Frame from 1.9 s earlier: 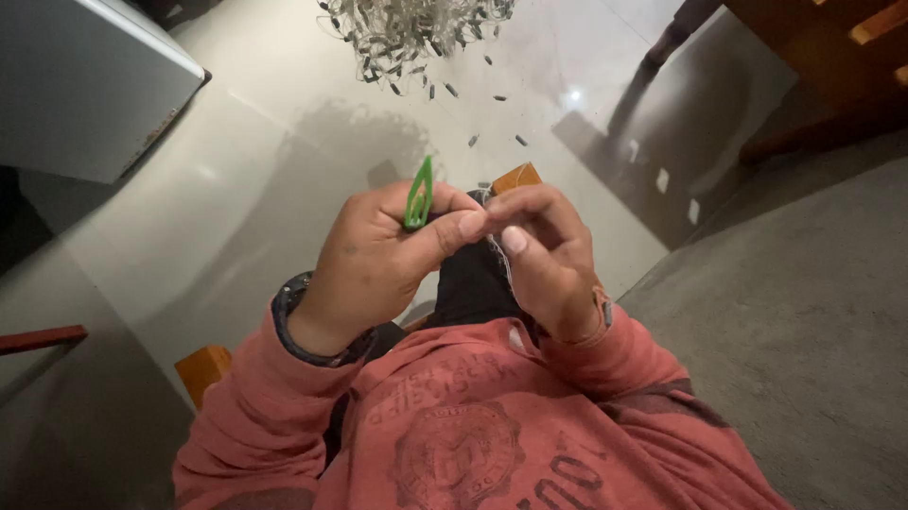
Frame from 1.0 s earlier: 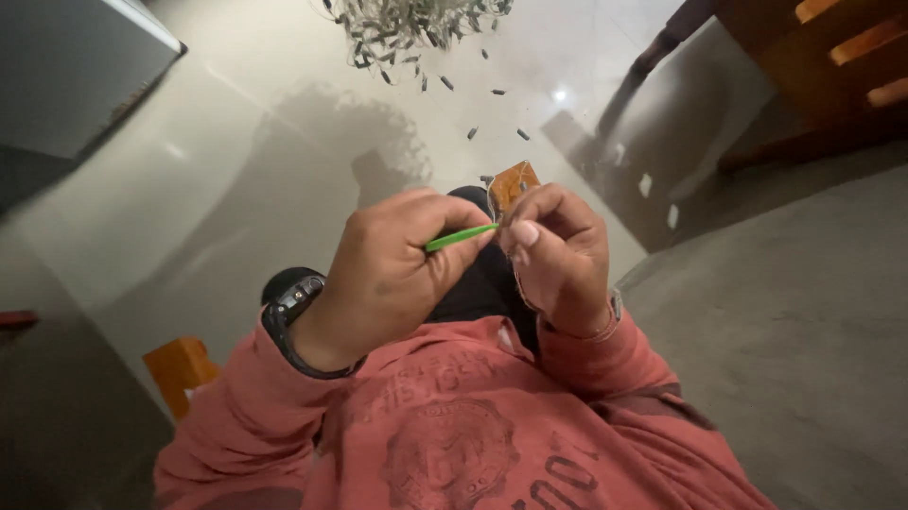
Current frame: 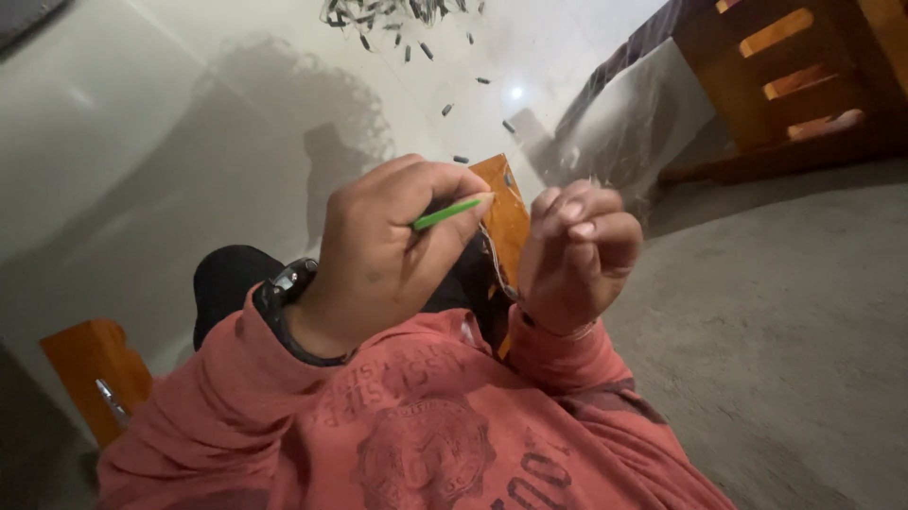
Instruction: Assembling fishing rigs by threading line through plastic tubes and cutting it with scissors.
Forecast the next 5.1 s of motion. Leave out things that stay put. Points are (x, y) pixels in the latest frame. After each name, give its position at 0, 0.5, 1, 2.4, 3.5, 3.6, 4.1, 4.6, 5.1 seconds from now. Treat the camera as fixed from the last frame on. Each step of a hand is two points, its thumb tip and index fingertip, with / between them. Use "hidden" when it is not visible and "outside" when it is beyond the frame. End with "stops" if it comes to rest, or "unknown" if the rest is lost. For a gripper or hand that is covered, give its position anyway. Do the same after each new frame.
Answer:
green plastic netting needle: (440, 215) (470, 235) (506, 258) (459, 265) (455, 295) (462, 306) (460, 315) (343, 269) (312, 251)
clear fishing net with weighted line: (560, 203) (545, 209) (556, 213) (512, 252) (479, 239) (477, 244) (495, 236) (538, 208) (532, 235)
left hand: (479, 200)/(483, 207) (533, 220)/(533, 222) (559, 233)/(563, 220) (507, 257)/(512, 246) (484, 268)/(479, 260) (480, 271)/(479, 262) (489, 303)/(489, 273) (370, 262)/(377, 221) (312, 267)/(358, 241)
right hand: (580, 242)/(578, 243) (565, 272)/(563, 256) (558, 252)/(566, 231) (520, 250)/(519, 250) (514, 255)/(490, 243) (506, 257)/(491, 246) (519, 245)/(528, 249) (546, 232)/(555, 240) (544, 237)/(538, 240)

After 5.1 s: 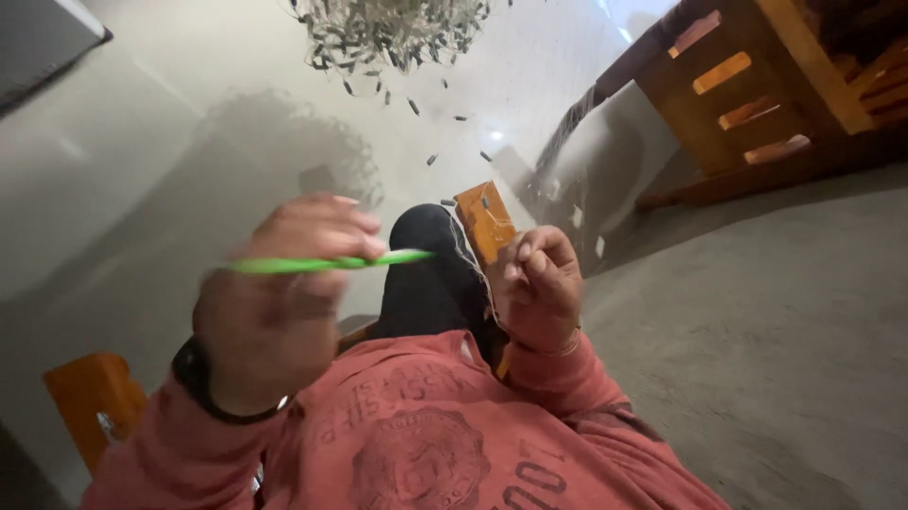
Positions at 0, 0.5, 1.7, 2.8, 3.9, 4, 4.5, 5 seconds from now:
green plastic netting needle: (326, 264) (112, 219) (406, 243) (429, 382) (147, 457) (151, 474) (271, 397) (341, 397)
clear fishing net with weighted line: (519, 255) (522, 247) (520, 267) (510, 250) (489, 244) (488, 249) (487, 249) (473, 270)
left hand: (328, 275)/(365, 257) (4, 198)/(67, 182) (442, 250)/(481, 244) (466, 331)/(448, 262) (264, 439)/(259, 436) (296, 437)/(292, 411) (331, 400)/(377, 362) (386, 417)/(380, 424)
right hand: (530, 257)/(525, 260) (533, 248)/(533, 254) (526, 284)/(521, 284) (523, 275)/(522, 275) (499, 255)/(493, 252) (497, 253)/(494, 253) (492, 243)/(490, 245) (480, 276)/(480, 274)

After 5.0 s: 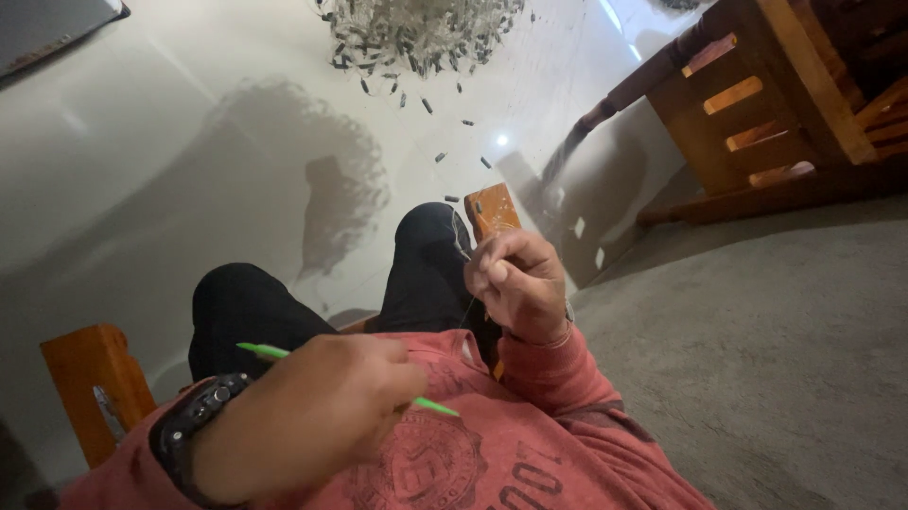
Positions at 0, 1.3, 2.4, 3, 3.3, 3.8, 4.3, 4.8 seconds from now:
green plastic netting needle: (348, 380) (339, 223) (469, 263) (444, 353) (465, 386) (477, 397) (475, 389) (471, 387)
clear fishing net with weighted line: (485, 264) (512, 262) (516, 251) (494, 263) (503, 263) stops
left hand: (390, 403)/(384, 409) (346, 242)/(368, 212) (505, 268)/(539, 261) (452, 347)/(424, 273) (500, 352)/(489, 306) (515, 365)/(501, 326) (510, 353)/(497, 314) (508, 342)/(493, 315)
right hand: (492, 270)/(492, 268) (523, 271)/(520, 269) (477, 288)/(487, 279) (503, 263)/(502, 258) (510, 264)/(508, 263) (514, 266)/(515, 267) (516, 269)/(512, 267) (508, 271)/(512, 263)

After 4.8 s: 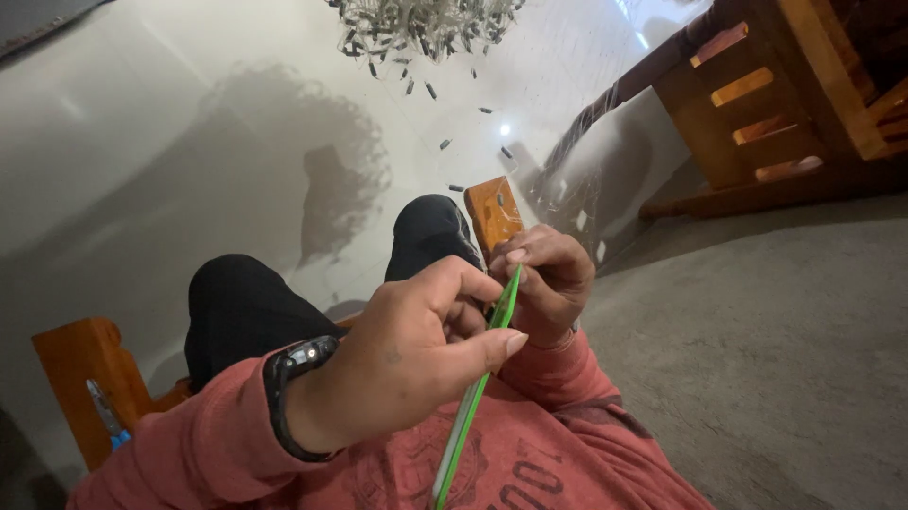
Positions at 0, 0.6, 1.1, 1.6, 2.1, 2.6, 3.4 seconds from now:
green plastic netting needle: (477, 385) (477, 363) (463, 387) (461, 373) (464, 271) (202, 280) (280, 403)
clear fishing net with weighted line: (511, 262) (508, 260) (509, 261) (507, 259) (496, 267) (489, 265) (485, 265)
left hand: (515, 340)/(500, 312) (508, 308)/(487, 279) (508, 322)/(503, 299) (499, 298)/(490, 270) (467, 247)/(459, 236) (52, 291)/(70, 235) (318, 406)/(345, 386)
right hand: (515, 267)/(519, 259) (513, 265)/(520, 261) (514, 267)/(513, 262) (507, 263)/(512, 261) (507, 272)/(509, 266) (497, 263)/(501, 261) (495, 259)/(497, 256)

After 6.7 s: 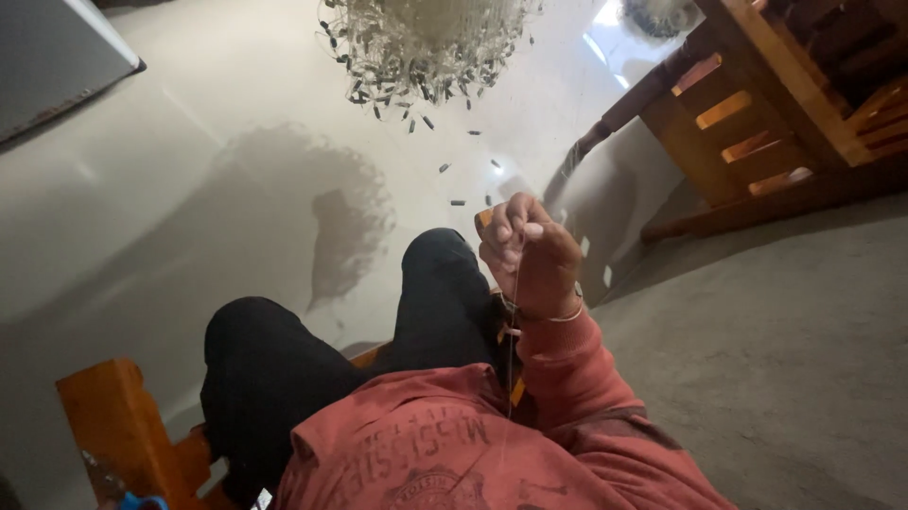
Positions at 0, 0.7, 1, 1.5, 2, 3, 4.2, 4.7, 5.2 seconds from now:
green plastic netting needle: hidden hidden hidden hidden hidden outside (386, 249) (407, 247) (431, 264)
blue-handled scissors: hidden (452, 263) (461, 255) (454, 264) (134, 457) (182, 439) stops
clear fishing net with weighted line: (524, 234) (523, 227) (522, 224) (520, 225) (531, 204) (472, 231) (496, 217) (506, 226) (499, 238)
right hand: (526, 232)/(523, 232) (526, 226)/(525, 230) (527, 225)/(522, 224) (525, 227)/(520, 228) (544, 191)/(545, 180) (512, 162)/(443, 170) (526, 214)/(517, 207) (532, 228)/(519, 232) (530, 244)/(519, 246)

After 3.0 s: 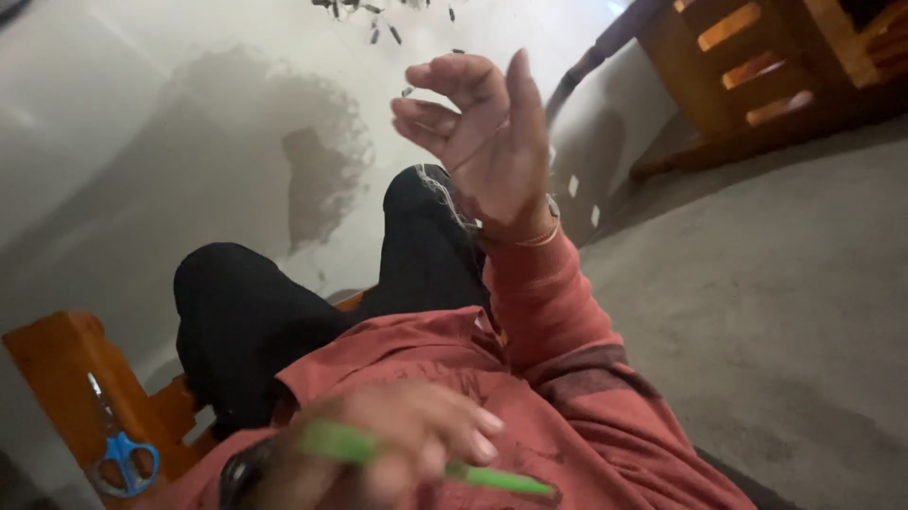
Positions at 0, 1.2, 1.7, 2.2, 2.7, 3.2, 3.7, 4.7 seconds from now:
green plastic netting needle: (418, 463) (373, 169) (399, 166) (428, 188) (433, 214) (426, 211) (454, 174) (526, 260)
clear fishing net with weighted line: (475, 149) (502, 133) (514, 142) (507, 157) (511, 181) (499, 181) (507, 166) (518, 168)
left hand: (404, 494)/(445, 478) (430, 160)/(452, 113) (463, 166)/(465, 110) (481, 167)/(476, 180) (477, 191)/(496, 201) (475, 197)/(488, 199) (453, 202)/(458, 136) (541, 244)/(529, 222)
right hand: (524, 59)/(440, 71) (537, 129)/(527, 120) (545, 145)/(530, 150) (543, 164)/(529, 167) (546, 169)/(530, 177) (538, 180)/(527, 187) (552, 178)/(540, 183) (523, 178)/(512, 175)

